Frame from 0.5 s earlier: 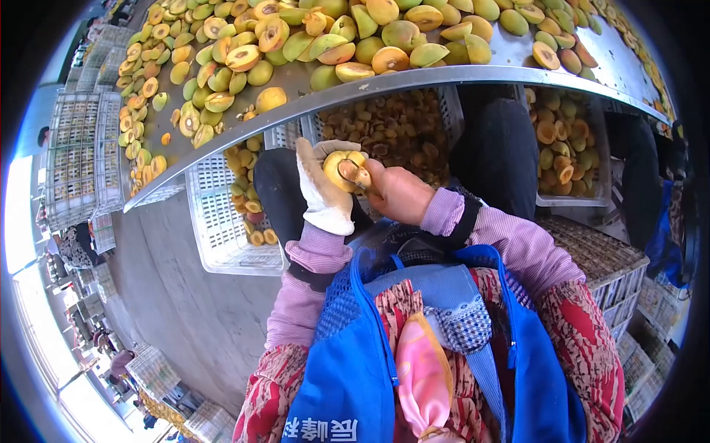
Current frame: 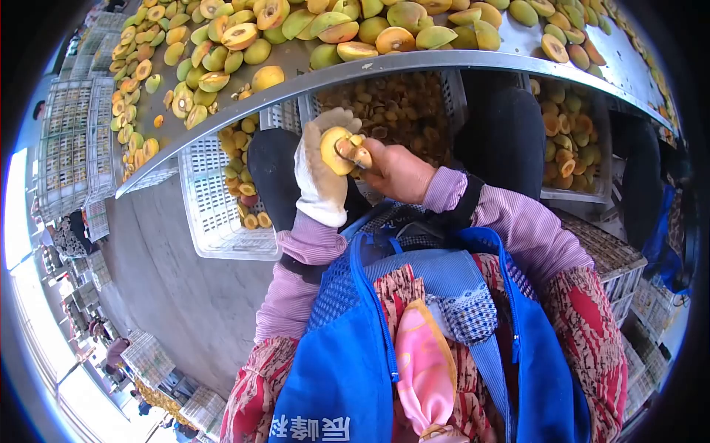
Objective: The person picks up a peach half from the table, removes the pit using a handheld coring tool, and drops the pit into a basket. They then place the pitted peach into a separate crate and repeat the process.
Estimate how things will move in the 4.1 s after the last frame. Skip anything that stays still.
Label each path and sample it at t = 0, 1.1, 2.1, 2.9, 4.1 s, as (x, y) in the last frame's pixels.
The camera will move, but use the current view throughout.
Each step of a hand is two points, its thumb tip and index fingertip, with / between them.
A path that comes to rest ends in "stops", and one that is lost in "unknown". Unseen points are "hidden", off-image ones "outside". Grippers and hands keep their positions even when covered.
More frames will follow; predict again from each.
yellow peach half: (337, 150) (341, 142) (338, 134) (345, 128) (348, 137)
left hand: (302, 124)/(341, 119) (320, 117)/(334, 119) (312, 111)/(325, 110) (329, 108)/(336, 107) (336, 110)/(345, 109)

